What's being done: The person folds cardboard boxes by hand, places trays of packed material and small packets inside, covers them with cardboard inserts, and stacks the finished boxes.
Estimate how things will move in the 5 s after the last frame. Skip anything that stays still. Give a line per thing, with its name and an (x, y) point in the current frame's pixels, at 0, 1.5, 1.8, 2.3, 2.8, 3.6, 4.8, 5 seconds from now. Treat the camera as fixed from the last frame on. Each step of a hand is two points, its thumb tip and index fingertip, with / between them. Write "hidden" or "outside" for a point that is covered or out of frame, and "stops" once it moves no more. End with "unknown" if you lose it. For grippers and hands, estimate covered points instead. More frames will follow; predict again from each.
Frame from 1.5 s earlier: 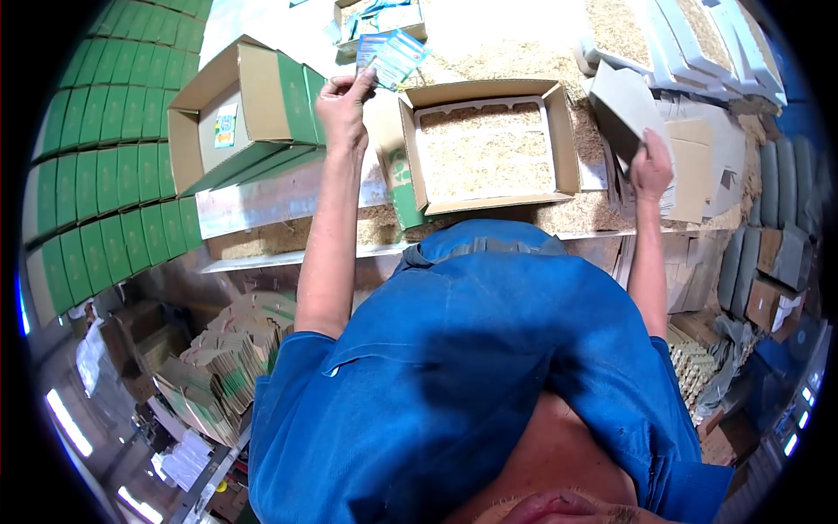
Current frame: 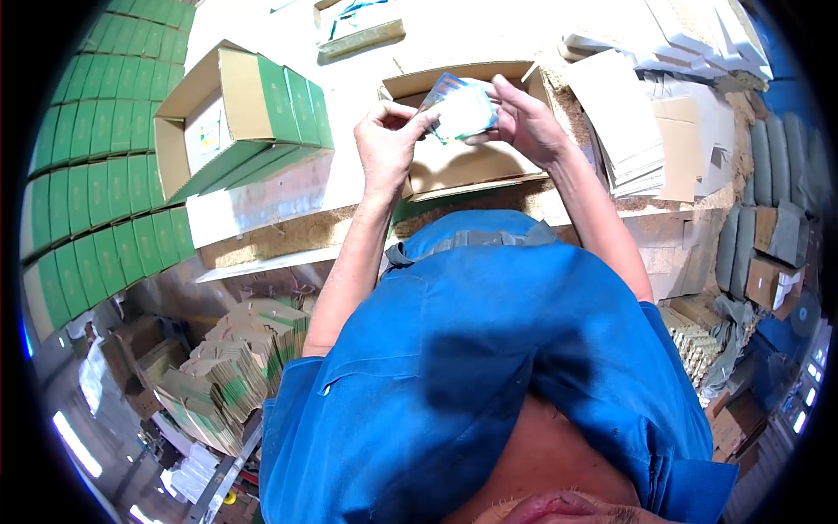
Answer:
green and brown cardboard box: (465, 141) (469, 132) (466, 135) (451, 144) (320, 21) (189, 140) (184, 115) (184, 115)
green and brown cardboard box: (384, 176) (384, 176) (384, 176) (384, 176) (384, 176) (384, 176) (449, 140) (455, 139)
bunch of small blue and white packets: (461, 109) (188, 127) stops
left hand: (433, 114)/(421, 118) (374, 93)/(376, 83) (437, 148)/(394, 122) (397, 150)/(386, 126) (162, 211)/(159, 197) (166, 207)/(176, 181) (382, 181)/(367, 173) (380, 182)/(368, 176)
right hand: (493, 84)/(461, 90) (550, 113)/(543, 103) (494, 127)/(525, 99) (510, 150)/(501, 147) outside/(359, 13) (212, 109)/(249, 114) (548, 135)/(558, 126) (576, 113)/(575, 115)

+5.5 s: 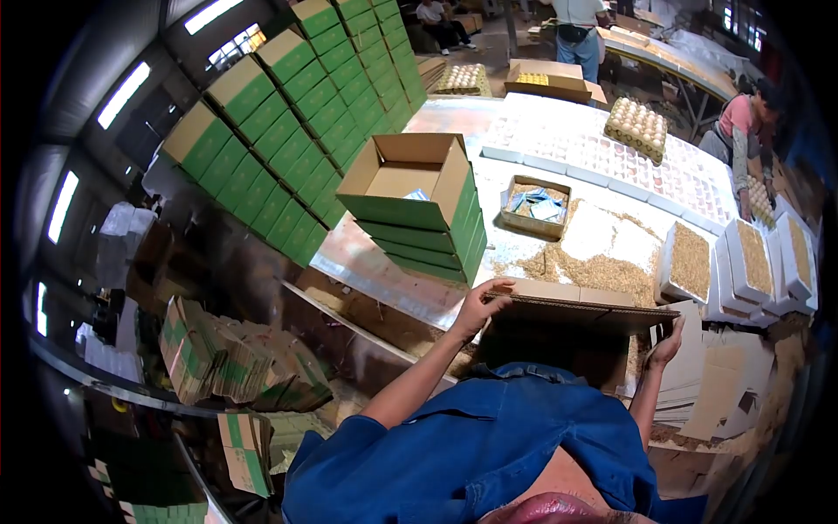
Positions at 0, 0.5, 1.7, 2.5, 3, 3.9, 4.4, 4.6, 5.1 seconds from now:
green and brown cardboard box: (583, 317) (575, 318) (581, 319) (579, 325) (583, 326) (568, 336) (582, 330) stops
left hand: (512, 303)/(514, 285) (522, 305)/(524, 303) (552, 345)/(562, 313) (558, 310)/(551, 260) (559, 310)/(561, 276) (526, 287)/(527, 297) (551, 319)/(547, 304) (548, 320)/(547, 306) (543, 322)/(543, 308)
right hand: (682, 317)/(669, 307) (660, 300)/(670, 291) (626, 314)/(632, 309) (632, 311)/(628, 307) (580, 383)/(606, 357) (620, 300)/(632, 304) (667, 279)/(663, 287) (676, 273)/(670, 282) (683, 265)/(676, 273)

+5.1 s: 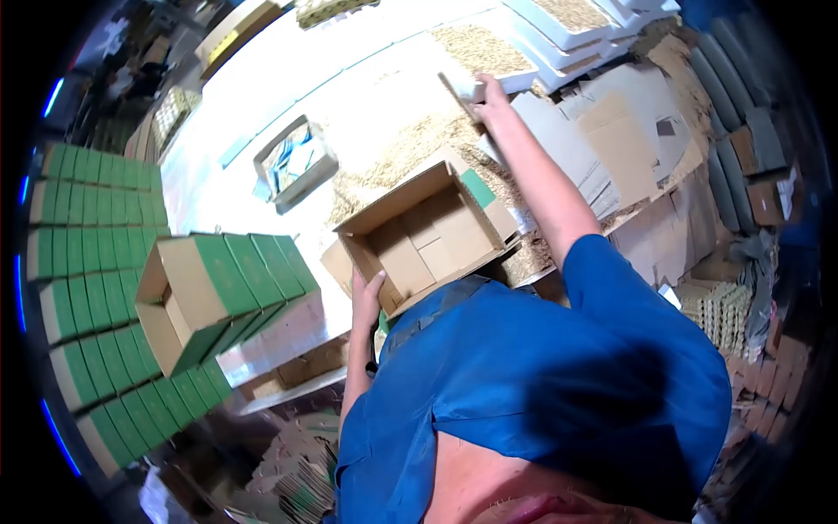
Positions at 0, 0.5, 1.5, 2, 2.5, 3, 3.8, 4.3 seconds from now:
green and brown cardboard box: (422, 238) (421, 248) (417, 257) (423, 244) stops
white foam tray of husks: (484, 55) (461, 133) (418, 233) (431, 237) (434, 241) (434, 241) (434, 241) hidden
flat cardboard insert sheet: (558, 147) (558, 147) (558, 147) (540, 157) (539, 135) (570, 126) (437, 222) (428, 248)
bunch of small blue and white packets: hidden hidden hidden hidden hidden (285, 158) (291, 150) (301, 179)
left hand: (382, 274)/(373, 256) (379, 269)/(363, 246) (365, 260)/(348, 243) (427, 289)/(436, 236) (400, 238)/(398, 215) (294, 165)/(286, 160) (299, 158)/(289, 155) (293, 189)/(295, 187)
right hand: (476, 72)/(476, 83) (541, 173)/(520, 166) (482, 236)/(491, 229) (528, 188)/(544, 151) (550, 160)/(547, 149) (598, 117)/(595, 107) (429, 176)/(435, 169) (425, 233)/(405, 227)

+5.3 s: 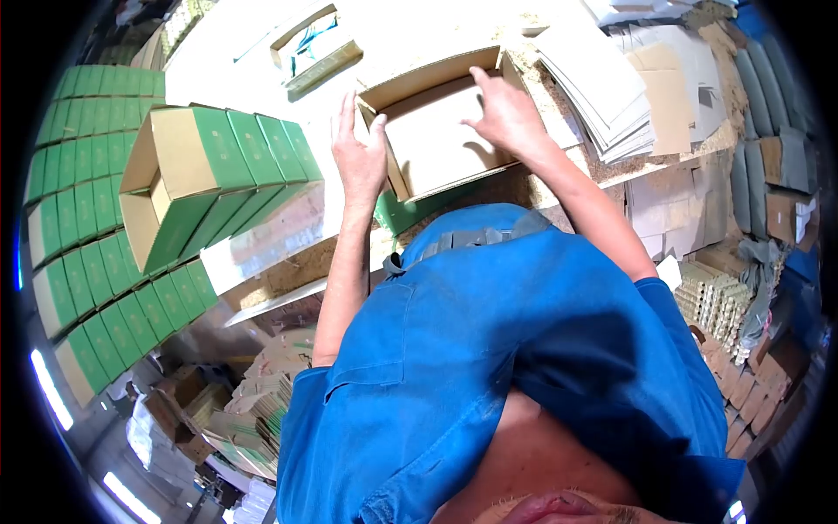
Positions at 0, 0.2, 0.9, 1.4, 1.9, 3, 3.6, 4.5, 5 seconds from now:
green and brown cardboard box: (443, 128) (453, 127) (449, 130) (438, 136) (261, 25) (144, 183) (141, 178) stops
green and brown cardboard box: (403, 212) (403, 212) (403, 212) (403, 212) (403, 212) (403, 212) (403, 212) (427, 146) (383, 127)
left hand: (379, 119)/(356, 92) (373, 137)/(370, 122) (417, 151)/(402, 123) (368, 163)/(361, 144) (145, 280)/(134, 271) (165, 257)/(172, 245) (171, 256)/(172, 241) (372, 193)/(361, 185) (334, 191)/(325, 179)
right hand: (468, 120)/(478, 84) (535, 80)/(537, 66) (494, 117)/(502, 91) (494, 132)/(487, 130) outside (148, 165)/(195, 147) (150, 162)/(194, 145) (520, 106)/(527, 97) (555, 40)/(532, 53)

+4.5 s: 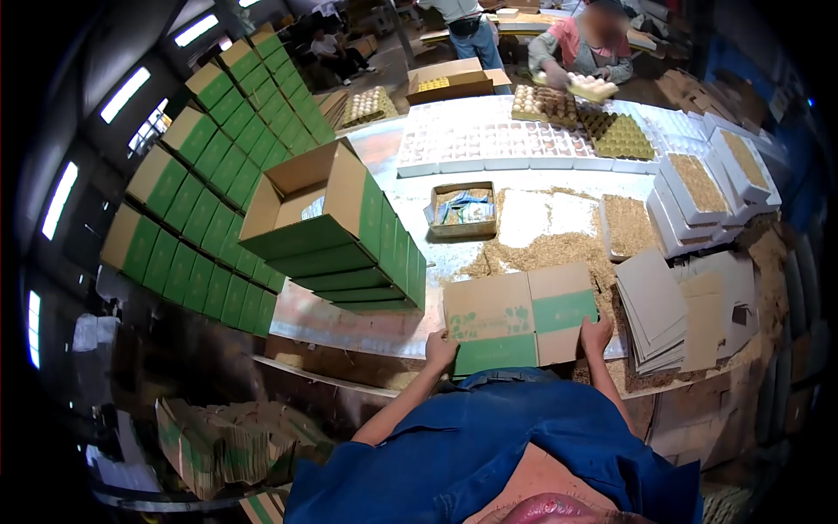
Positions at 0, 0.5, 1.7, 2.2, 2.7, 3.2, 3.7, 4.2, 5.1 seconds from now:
green and brown cardboard box: (521, 321) (518, 292) (509, 296) (520, 305) (517, 304) (520, 301) (525, 301) (526, 311) (545, 318)
left hand: (457, 341)/(451, 331) (441, 322)/(439, 310) (444, 303)/(447, 265) (495, 345)/(490, 296) (489, 359)/(500, 328) (486, 335)/(486, 319) (494, 305)/(468, 270) (493, 303)/(484, 276) (478, 297)/(480, 295)
right hand: (590, 316)/(597, 310) (628, 269)/(611, 276) (595, 276)/(590, 245) (557, 268)/(586, 256) (557, 279)/(563, 272) (555, 279)/(562, 268) (560, 248)/(563, 230) (585, 316)/(586, 293) (575, 332)/(589, 305)

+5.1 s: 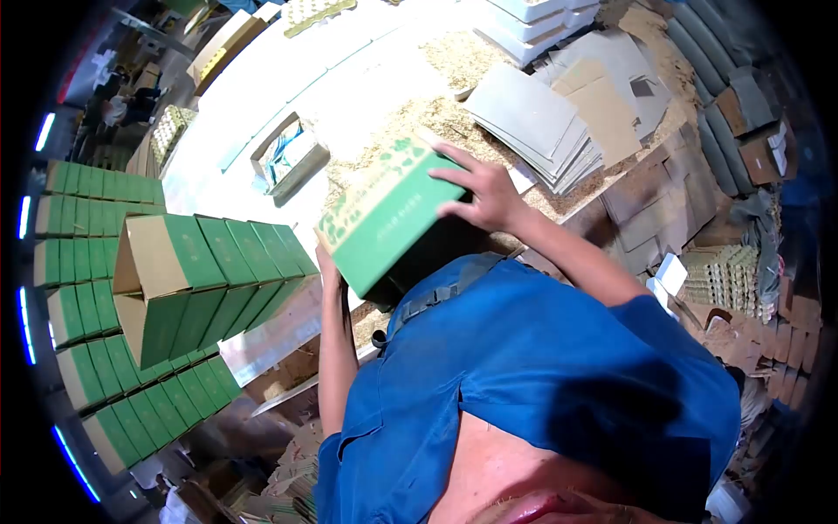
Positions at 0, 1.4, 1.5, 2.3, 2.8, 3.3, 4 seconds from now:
green and brown cardboard box: (395, 220) (401, 214) (400, 214) (420, 239) (424, 255) (410, 219) (405, 208)
white foam tray of husks: (463, 60) (449, 61) (446, 55) (406, 166) (400, 197) (407, 213) (408, 204)
left hand: (339, 233)/(342, 226) (367, 248)/(357, 244) (367, 246)/(359, 242) (366, 238)/(356, 227) (346, 238)/(357, 229) (344, 239)/(359, 235) (353, 234)/(358, 232)
right hand: (440, 213)/(437, 173) (472, 54)/(479, 59) (467, 42)/(475, 48) (399, 99)/(400, 101) (390, 148)/(379, 144) (398, 173)/(381, 171) (498, 134)/(509, 102)

